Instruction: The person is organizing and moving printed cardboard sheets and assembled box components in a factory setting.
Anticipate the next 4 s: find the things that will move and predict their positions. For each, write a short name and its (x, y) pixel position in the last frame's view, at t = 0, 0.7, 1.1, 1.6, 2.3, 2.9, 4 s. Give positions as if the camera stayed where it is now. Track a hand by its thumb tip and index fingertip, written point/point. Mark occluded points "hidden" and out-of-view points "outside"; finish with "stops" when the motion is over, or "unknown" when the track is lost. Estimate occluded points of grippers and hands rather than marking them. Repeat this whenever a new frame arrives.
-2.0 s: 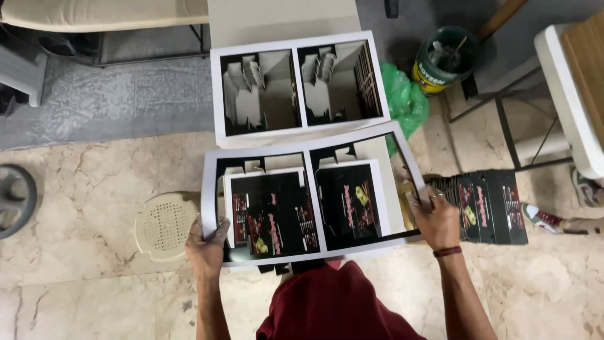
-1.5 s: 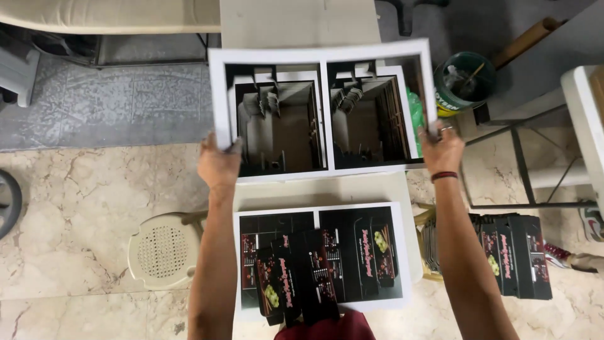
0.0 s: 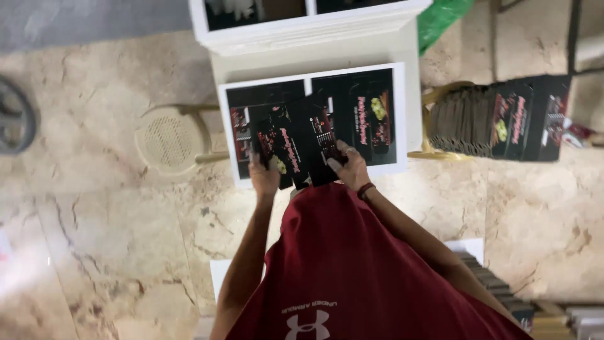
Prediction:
bunch of black die-cut box blanks: (297, 144) (540, 124) (514, 110) (509, 110) (529, 112) stops
left hand: (277, 160)/(257, 150) (497, 132)/(486, 110) (480, 149)/(468, 131) (329, 208)/(312, 198) (250, 93)/(239, 77) (249, 102)/(242, 91) (235, 177)/(246, 165)
right hand: (330, 161)/(336, 143) (555, 152)/(570, 144) (554, 131)/(564, 135) (534, 105)/(549, 94) (402, 159)/(407, 158) (395, 163)/(410, 161) (391, 160)/(406, 158)

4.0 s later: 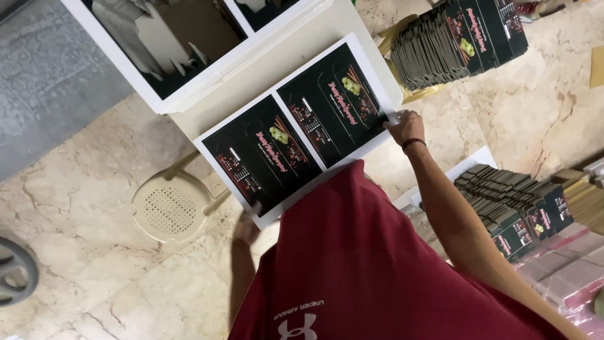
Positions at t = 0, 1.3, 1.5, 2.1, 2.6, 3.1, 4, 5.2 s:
batch of black printed sheets with white borders: (298, 130) (312, 147) (311, 146) (311, 145) (309, 147) (314, 143) (310, 141) (316, 143)
left hand: (254, 213)/(257, 198) (362, 134)/(317, 127) (384, 119)/(336, 103) (362, 135)/(335, 101) (367, 130)/(357, 98) (366, 122)/(358, 99) (334, 156)/(358, 112) (369, 140)/(370, 99)
right hand: (384, 126)/(396, 117) (386, 128)/(388, 129) (386, 131)/(391, 133) (374, 133)/(386, 127) (346, 92)/(363, 84) (342, 77)/(353, 90) (330, 178)/(332, 181) (357, 152)/(351, 164)

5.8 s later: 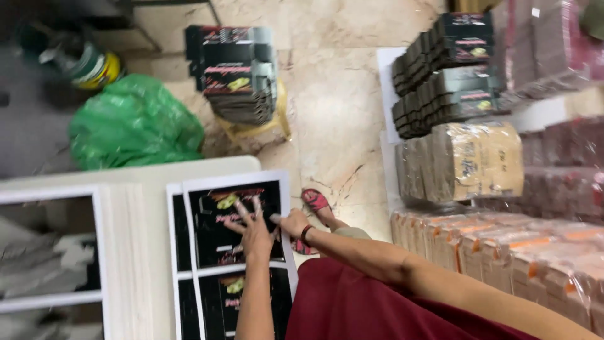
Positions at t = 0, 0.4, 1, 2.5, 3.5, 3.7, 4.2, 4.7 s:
batch of black printed sheets with white borders: (238, 267) (247, 258) (245, 266) (240, 254) (247, 273) (247, 271) stops
left hand: (276, 230)/(254, 199) (265, 212)/(246, 190) (272, 211)/(241, 188) (199, 314)/(189, 309) (273, 325)/(249, 293) (272, 323)/(250, 296) (281, 300)/(243, 287) (284, 296)/(247, 279)
right hand: (267, 217)/(281, 222) (274, 213)/(281, 216) (274, 216)/(278, 211) (295, 330)/(306, 330) outside outside (292, 297)/(300, 296) (289, 307)/(292, 307)

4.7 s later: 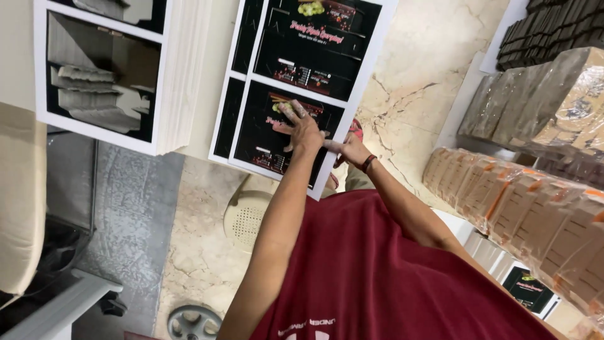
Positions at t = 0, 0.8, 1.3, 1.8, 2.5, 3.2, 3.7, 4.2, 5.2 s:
batch of black printed sheets with white borders: (298, 92) (297, 88) (289, 84) (305, 90) (315, 102) (280, 140) (286, 140) (289, 119) (280, 101)
left hand: (321, 135)/(292, 104) (307, 147)/(318, 119) (309, 145)/(315, 120) (282, 52)/(250, 35) (275, 75)/(274, 74) (335, 171)/(344, 164) (261, 217)/(256, 227) (284, 192)/(286, 199) (345, 36)/(286, 40)
right hand: (322, 145)/(323, 149) (322, 137)/(328, 141) (304, 128)/(308, 119) (337, 100)/(337, 105) (358, 118)/(353, 112) (305, 84)/(314, 53) (358, 72)/(366, 60) (357, 44)/(364, 53) (351, 45)/(373, 44)

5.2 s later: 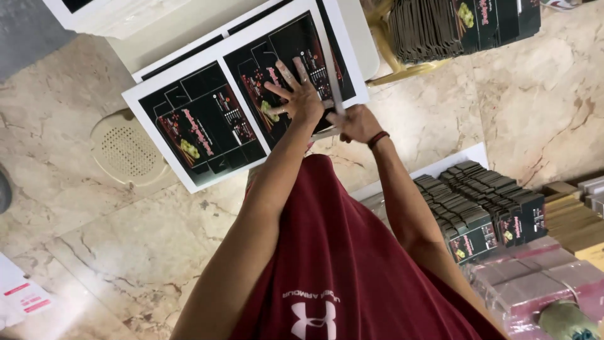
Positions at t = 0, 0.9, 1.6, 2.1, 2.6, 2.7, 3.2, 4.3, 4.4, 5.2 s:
batch of black printed sheets with white borders: (245, 102) (255, 116) (257, 106) (250, 97) (257, 106) (256, 103) (247, 102) (247, 99) (247, 103) (256, 96)
bunch of black die-cut box blanks: hidden hidden hidden hidden hidden hidden (301, 84) (450, 83) (548, 21) outside
left hand: (334, 108)/(294, 64) (296, 133)/(323, 93) (289, 128)/(318, 108) (298, 113)/(316, 95) (320, 138)/(323, 108) (330, 145)/(335, 119) (324, 148)/(325, 134) (332, 122)/(325, 113) (331, 122)/(328, 116) (447, 32)/(405, 12)
right hand: (329, 122)/(343, 136) (308, 136)/(304, 161) (300, 131)/(299, 148) (288, 122)/(289, 121) (358, 118)/(362, 120) (366, 119)/(367, 116) (334, 110)/(325, 115) (468, 76)/(461, 82) (560, 42)/(556, 33) (549, 1)/(555, 12)

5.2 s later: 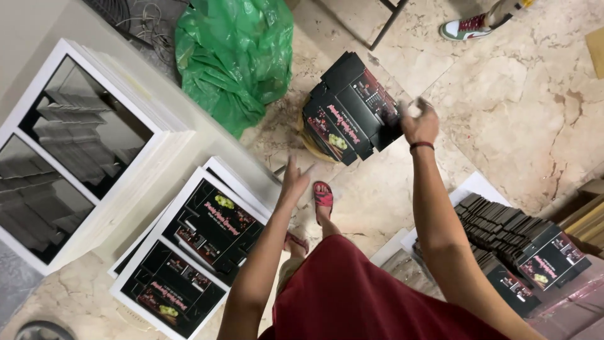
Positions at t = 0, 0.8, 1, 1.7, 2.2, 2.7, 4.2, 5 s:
batch of black printed sheets with white borders: (193, 260) (193, 260) (193, 260) (204, 255) (191, 262) (202, 259) (192, 262) (215, 242)
left hand: (319, 163)/(290, 152) (330, 112)/(309, 100) (320, 115)/(299, 102) (189, 336)/(177, 328) (191, 301)/(158, 290) (197, 299)/(181, 276) (176, 306)/(159, 292) (189, 306)/(170, 315)
right hand: (398, 103)/(415, 102) (382, 112)/(397, 101) (409, 99)/(423, 95) (226, 287)/(231, 282) (222, 291)/(227, 283) (222, 286)/(233, 294) (223, 329)/(237, 326) (272, 207)/(281, 187)

